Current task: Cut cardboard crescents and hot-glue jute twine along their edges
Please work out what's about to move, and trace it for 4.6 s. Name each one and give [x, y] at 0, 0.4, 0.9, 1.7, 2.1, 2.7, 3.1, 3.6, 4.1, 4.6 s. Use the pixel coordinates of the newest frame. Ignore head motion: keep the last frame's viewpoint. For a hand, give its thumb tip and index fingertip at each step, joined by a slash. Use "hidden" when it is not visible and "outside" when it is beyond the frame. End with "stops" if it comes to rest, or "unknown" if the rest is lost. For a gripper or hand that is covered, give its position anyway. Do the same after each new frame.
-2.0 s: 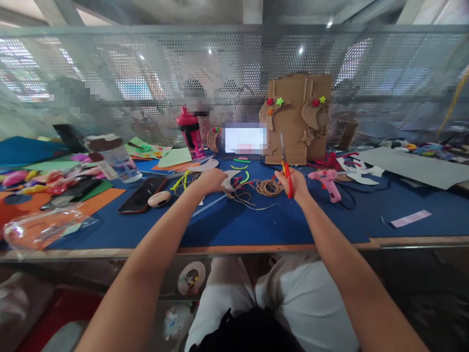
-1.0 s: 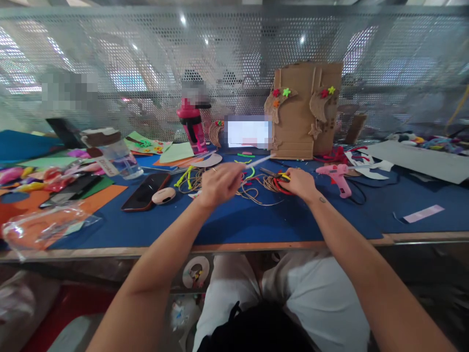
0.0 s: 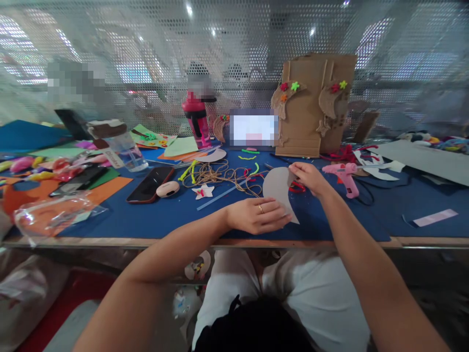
plain grey cardboard crescent: [278, 192] [279, 200] [280, 221] [273, 219] stops
small red pipe cleaner scrap: [202, 193] [202, 193] [202, 193] [202, 193] [202, 193] [202, 193] [202, 190] [188, 151] [191, 151] hidden
left hand: [279, 225]/[289, 218] [255, 179]/[256, 173] [252, 182]/[253, 184] [212, 186]/[206, 182] [195, 196]/[196, 185] [201, 186]/[198, 181] [204, 195]/[202, 189] [191, 150]/[187, 150] [194, 154]/[190, 155] [206, 198]/[206, 185]
right hand: [287, 167]/[289, 175] [284, 170]/[288, 176] [272, 189]/[279, 193] [272, 189]/[272, 193] [272, 189]/[270, 194] [272, 190]/[273, 197] stops

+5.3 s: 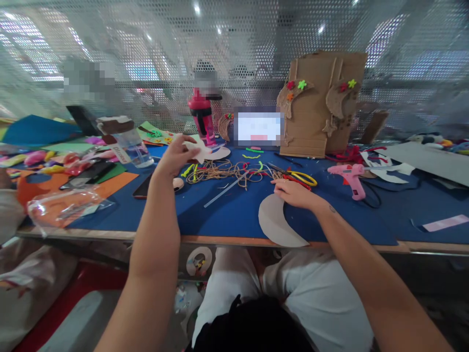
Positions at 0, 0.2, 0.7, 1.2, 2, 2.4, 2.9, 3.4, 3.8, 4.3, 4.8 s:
plain grey cardboard crescent: [276, 222] [276, 222] [276, 221] [269, 213] [281, 213] [279, 208] stops
white star cutout: [201, 150] [209, 178] stops
bundle of jute twine: [279, 175] [279, 175] [279, 175] [279, 175] [279, 175] [279, 175] [286, 174] [289, 156] [278, 167] [270, 178] [211, 118]
left hand: [201, 148]/[196, 144] [213, 179]/[214, 171] [210, 162]/[211, 160] [251, 176]/[251, 173] [272, 220]/[279, 194] [263, 210]/[272, 190] [272, 219]/[277, 188] [267, 216]/[278, 195] [266, 181]/[263, 167] [269, 189]/[270, 181] [216, 121]/[212, 123]
right hand: [277, 191]/[276, 197] [277, 191]/[276, 197] [277, 191]/[276, 197] [276, 182]/[273, 187] [282, 180]/[278, 180] [281, 182]/[281, 183] [284, 180]/[291, 179] [299, 152]/[297, 158] [290, 146]/[288, 151] [262, 163]/[264, 163] [282, 160]/[281, 163]

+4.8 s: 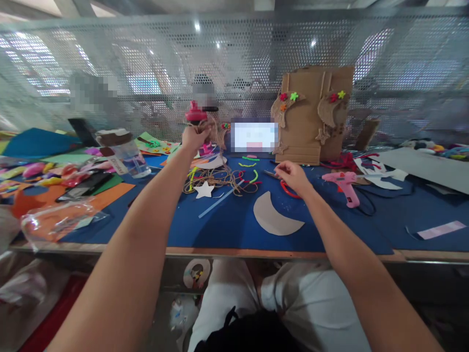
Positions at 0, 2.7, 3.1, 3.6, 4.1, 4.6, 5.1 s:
plain grey cardboard crescent: [273, 217] [273, 217] [273, 217] [274, 219] [264, 225] [263, 227] [254, 220]
bundle of jute twine: [206, 130] hidden [257, 202] [258, 201] [252, 211] [249, 215] [249, 192]
right hand: [276, 170]/[275, 172] [280, 163]/[276, 168] [273, 181]/[272, 182] [269, 194]/[265, 191] [270, 195]/[269, 193] [269, 197]/[271, 194] [259, 180]/[261, 186]

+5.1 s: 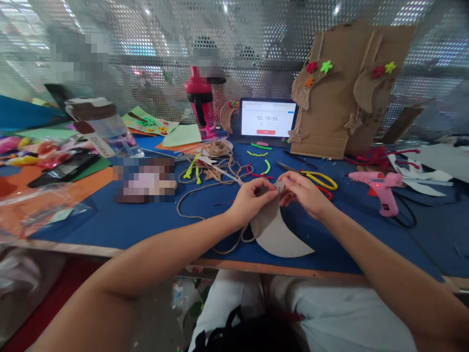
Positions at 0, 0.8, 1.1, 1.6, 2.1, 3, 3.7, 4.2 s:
plain grey cardboard crescent: [274, 232] [285, 218] [286, 210] [292, 214] [293, 219] [292, 221] [276, 195] [266, 184]
bundle of jute twine: [271, 196] [289, 211] [291, 202] [294, 211] [291, 215] [289, 216] [276, 188] [270, 176]
left hand: [281, 193]/[275, 194] [285, 200]/[280, 194] [285, 197]/[270, 180] [298, 188]/[281, 190] [295, 190]/[277, 195] [294, 189]/[279, 196] [270, 164]/[254, 176] [250, 150]/[238, 163]
right hand: [280, 177]/[280, 184] [289, 176]/[289, 182] [294, 173]/[294, 178] [296, 177]/[292, 181] [291, 182]/[287, 189] [290, 182]/[284, 187] [282, 196]/[284, 199] [290, 187]/[293, 195]

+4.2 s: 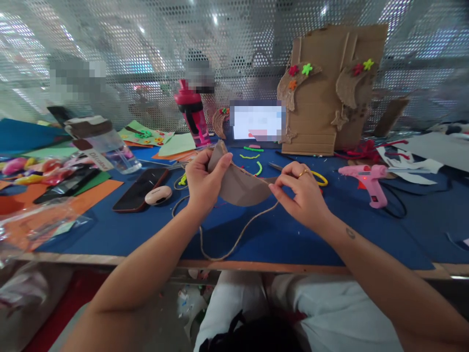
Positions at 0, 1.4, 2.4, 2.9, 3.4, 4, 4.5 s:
plain grey cardboard crescent: [239, 185] [255, 212] [255, 216] stops
bundle of jute twine: [253, 177] [258, 194] [259, 198] [259, 199] [256, 197] [255, 197] [259, 198]
left hand: [231, 154]/[221, 168] [259, 183]/[248, 194] [261, 185]/[249, 188] [261, 184]/[247, 189] [258, 180]/[241, 188] stops
right hand: [272, 186]/[277, 193] [262, 204]/[261, 205] [260, 207]/[262, 209] [261, 207]/[261, 208] [260, 205]/[254, 193] stops

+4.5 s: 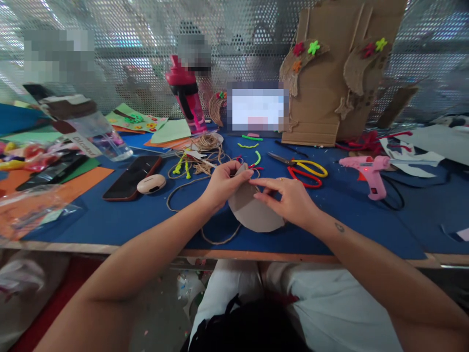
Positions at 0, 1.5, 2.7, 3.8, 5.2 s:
plain grey cardboard crescent: [252, 208] [259, 228] [255, 226] [255, 224] [259, 227]
bundle of jute twine: [256, 189] [268, 221] [264, 212] [265, 213] [274, 221]
left hand: [255, 171]/[242, 177] [265, 192]/[260, 192] [261, 205]/[265, 197] [261, 207]/[262, 204] [263, 206]/[263, 204]
right hand: [259, 193]/[250, 180] [269, 218]/[263, 206] [274, 232]/[265, 223] [276, 231]/[266, 223] [291, 234]/[291, 237]

